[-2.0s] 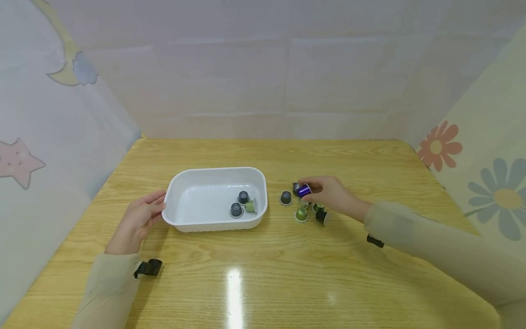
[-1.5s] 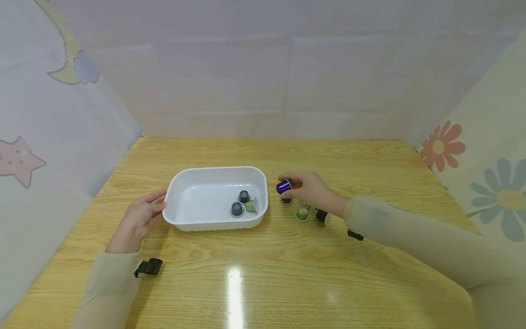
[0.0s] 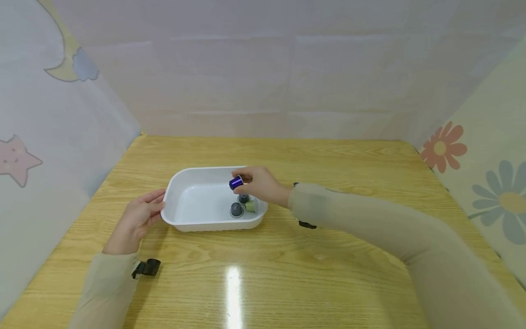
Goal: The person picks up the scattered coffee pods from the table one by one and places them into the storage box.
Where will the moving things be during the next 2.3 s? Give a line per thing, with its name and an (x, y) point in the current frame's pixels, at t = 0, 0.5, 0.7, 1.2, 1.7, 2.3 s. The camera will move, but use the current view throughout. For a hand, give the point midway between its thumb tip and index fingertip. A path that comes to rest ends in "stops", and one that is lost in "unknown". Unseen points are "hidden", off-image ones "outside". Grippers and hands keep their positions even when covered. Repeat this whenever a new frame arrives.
purple coffee pod: (236, 183) (223, 182) (220, 187) (218, 190) (222, 202) (222, 202)
right hand: (237, 184) (224, 183) (222, 188) (219, 190) (221, 186) (253, 181)

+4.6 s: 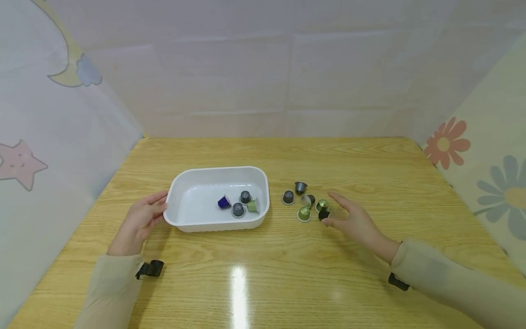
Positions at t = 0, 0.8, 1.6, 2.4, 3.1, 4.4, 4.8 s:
black coffee pod: (324, 216) (324, 216) (324, 214) (316, 201) (303, 188) (267, 180) (260, 180)
right hand: (332, 207) (330, 214) (330, 216) (323, 199) (309, 185) (273, 178) (266, 179)

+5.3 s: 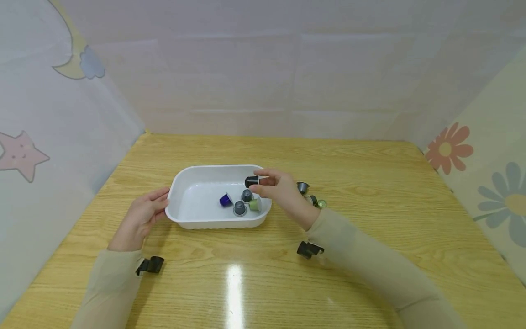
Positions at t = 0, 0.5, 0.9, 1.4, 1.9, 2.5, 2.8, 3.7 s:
black coffee pod: (252, 182) (241, 186) (231, 188) (218, 195) (206, 200) (203, 209) (207, 215) (207, 215)
right hand: (256, 180) (245, 184) (234, 186) (222, 194) (208, 200) (208, 202) (213, 200) (260, 191)

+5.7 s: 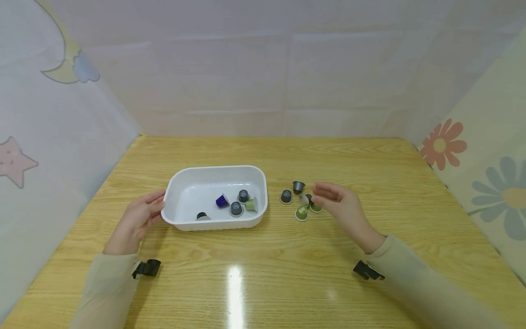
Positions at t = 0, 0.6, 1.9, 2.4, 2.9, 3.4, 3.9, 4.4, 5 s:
green coffee pod: (316, 207) (316, 207) (316, 204) (317, 204) (320, 198) (321, 187) (316, 178) (298, 173) (275, 172)
right hand: (319, 191) (325, 197) (321, 202) (321, 203) (325, 196) (328, 185) (323, 175) (306, 170) (281, 168)

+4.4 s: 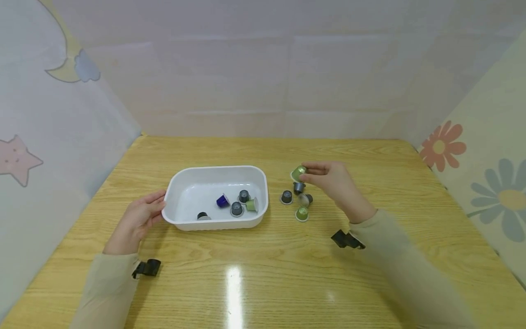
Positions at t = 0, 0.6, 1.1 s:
green coffee pod: (298, 174) (276, 172) (262, 171)
right hand: (306, 170) (282, 168) (269, 167)

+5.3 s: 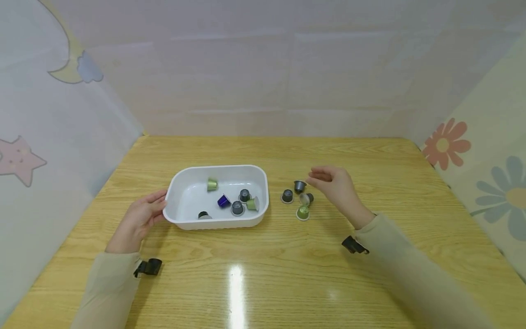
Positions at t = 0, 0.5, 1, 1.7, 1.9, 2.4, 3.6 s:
dark gray coffee pod: (307, 199) (307, 199) (307, 199) (307, 199) (307, 199) (307, 200) (297, 187)
right hand: (315, 175) (318, 183) (315, 192) (311, 198) (310, 199) (310, 201) (300, 187)

